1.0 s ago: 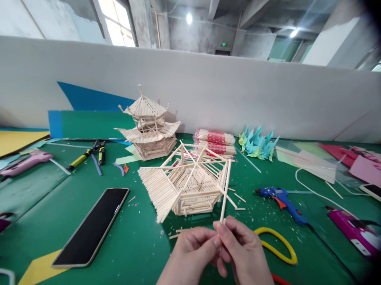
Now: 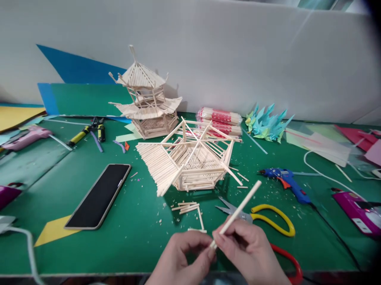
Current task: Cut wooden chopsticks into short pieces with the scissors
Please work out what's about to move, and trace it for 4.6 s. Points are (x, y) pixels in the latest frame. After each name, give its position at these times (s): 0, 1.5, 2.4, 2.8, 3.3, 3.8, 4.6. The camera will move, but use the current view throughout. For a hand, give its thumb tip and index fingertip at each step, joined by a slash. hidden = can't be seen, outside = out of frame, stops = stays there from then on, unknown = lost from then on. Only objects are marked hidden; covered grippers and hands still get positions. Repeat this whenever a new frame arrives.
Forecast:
scissors with red and yellow handles: (255, 221) (255, 221) (273, 218) (265, 215) (287, 226) (276, 236) (259, 252)
wooden chopstick: (234, 216) (228, 198) (232, 189) (244, 199) (221, 185) (233, 194) (243, 199)
right hand: (216, 239)/(214, 250) (273, 233)/(267, 222) (259, 217)/(249, 218) (238, 216)/(245, 212) (273, 234)/(276, 219) unknown

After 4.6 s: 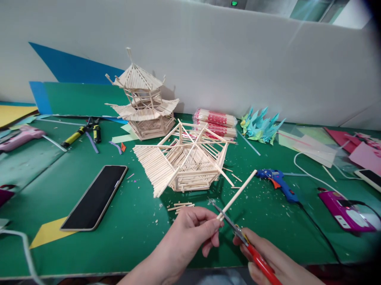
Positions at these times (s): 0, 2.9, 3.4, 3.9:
scissors with red and yellow handles: (248, 247) hidden hidden (237, 252)
wooden chopstick: (234, 199) (227, 201) (229, 201) (231, 207)
left hand: (224, 221)/(227, 233) (219, 215)/(215, 234) (222, 216)/(216, 236) (216, 222)/(212, 240)

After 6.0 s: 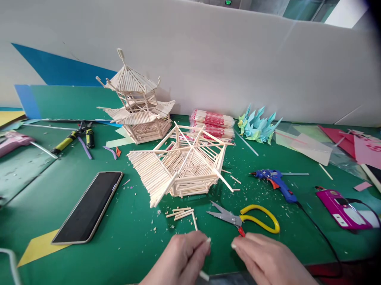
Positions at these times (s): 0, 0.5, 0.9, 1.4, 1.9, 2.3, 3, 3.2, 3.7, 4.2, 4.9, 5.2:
wooden chopstick: (235, 246) (225, 205) (226, 206) (220, 215) (223, 212) (215, 223) (210, 240) (206, 228) (224, 236) (224, 235) (227, 231) (227, 228)
short wooden stick piece: hidden hidden hidden hidden hidden (190, 220) (186, 241) (194, 226) (215, 247) (215, 246) (219, 243) (218, 243)
short wooden stick piece: (207, 241) (197, 211) (189, 213) hidden hidden hidden hidden hidden hidden hidden hidden hidden
left hand: (214, 248)/(218, 264) (195, 213)/(200, 215) (184, 219)/(189, 218) (192, 214)/(192, 222) (190, 213)/(192, 218) (191, 222)/(191, 231) (212, 244)/(213, 254) (198, 229)/(196, 236) (217, 244)/(217, 255) (220, 239)/(220, 248) (224, 239)/(226, 252) (225, 242)/(231, 264)
right hand: (240, 247)/(237, 260) (227, 208)/(220, 207) (229, 212)/(221, 208) (222, 219)/(215, 216) (225, 215)/(218, 212) (219, 228)/(207, 223) (215, 251)/(201, 207) (223, 240)/(212, 212) (217, 232)/(211, 237) (216, 231)/(212, 239) (220, 228)/(221, 238) (220, 230)/(218, 238)

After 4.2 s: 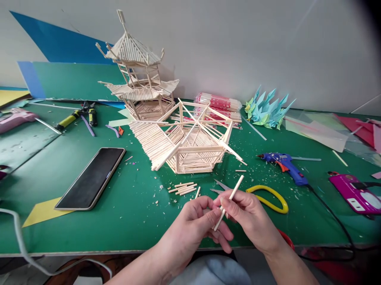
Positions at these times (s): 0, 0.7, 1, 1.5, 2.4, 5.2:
wooden chopstick: (229, 203) (232, 201) (232, 197) (228, 195) (234, 189) (233, 195)
short wooden stick piece: (218, 214) (223, 212) (222, 210) (219, 208) (221, 200) hidden
left hand: (224, 207)/(224, 216) (229, 208)/(230, 220) (230, 210)/(236, 231) (225, 206)/(231, 221) (232, 199)/(240, 210) (217, 210)/(224, 205)
right hand: (221, 199)/(215, 208) (225, 197)/(225, 208) (225, 197)/(223, 207) (224, 195)/(217, 205) (226, 193)/(225, 209) unknown

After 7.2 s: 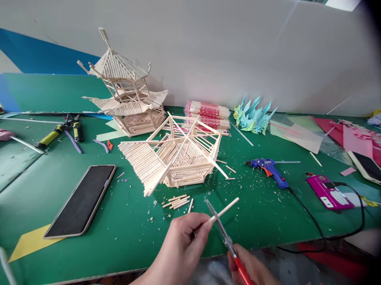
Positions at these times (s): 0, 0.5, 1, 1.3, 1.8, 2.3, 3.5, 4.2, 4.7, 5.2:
scissors with red and yellow handles: (232, 249) (231, 249) (243, 233) (244, 212) stops
wooden chopstick: (221, 214) (222, 215) (198, 195) (211, 208) (205, 206) (211, 227) (213, 198) (208, 203) stops
short wooden stick piece: hidden hidden (189, 203) (200, 215) (195, 202) (190, 210) hidden hidden hidden hidden
left hand: (215, 223)/(218, 238) (214, 223)/(216, 242) (194, 207)/(196, 217) (207, 215)/(207, 232) (193, 204)/(196, 206) (198, 236)/(205, 240) (206, 198)/(211, 199) (209, 203)/(212, 208) (203, 199)/(207, 206) (208, 207)/(213, 213)
right hand: (225, 264)/(232, 269) (227, 268)/(232, 273) (244, 254)/(239, 234) (252, 214)/(249, 201) (217, 203)/(217, 210) (214, 227)/(218, 237) (219, 204)/(209, 203) (208, 207)/(208, 217) (212, 208)/(209, 209) (214, 206)/(211, 211)

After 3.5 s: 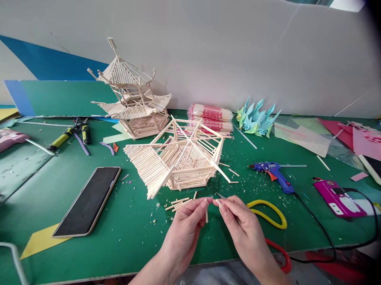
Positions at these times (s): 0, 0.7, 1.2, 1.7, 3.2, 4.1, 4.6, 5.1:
wooden chopstick: (215, 202) (210, 207) (210, 207) (209, 209) (215, 208) (213, 208) (215, 209) (208, 211)
left hand: (208, 202)/(213, 203) (211, 207)/(214, 212) (205, 203)/(209, 210) (211, 211)/(215, 217) (211, 213)/(212, 224) (210, 210)/(213, 220) (220, 213)/(224, 228) (212, 207)/(215, 213)
right hand: (221, 208)/(211, 207) (210, 211)/(210, 221) (215, 212)/(211, 213) (216, 211)/(213, 215) (218, 212)/(210, 207) (215, 201)/(218, 212) (215, 209)/(216, 221) (266, 222)/(260, 211)

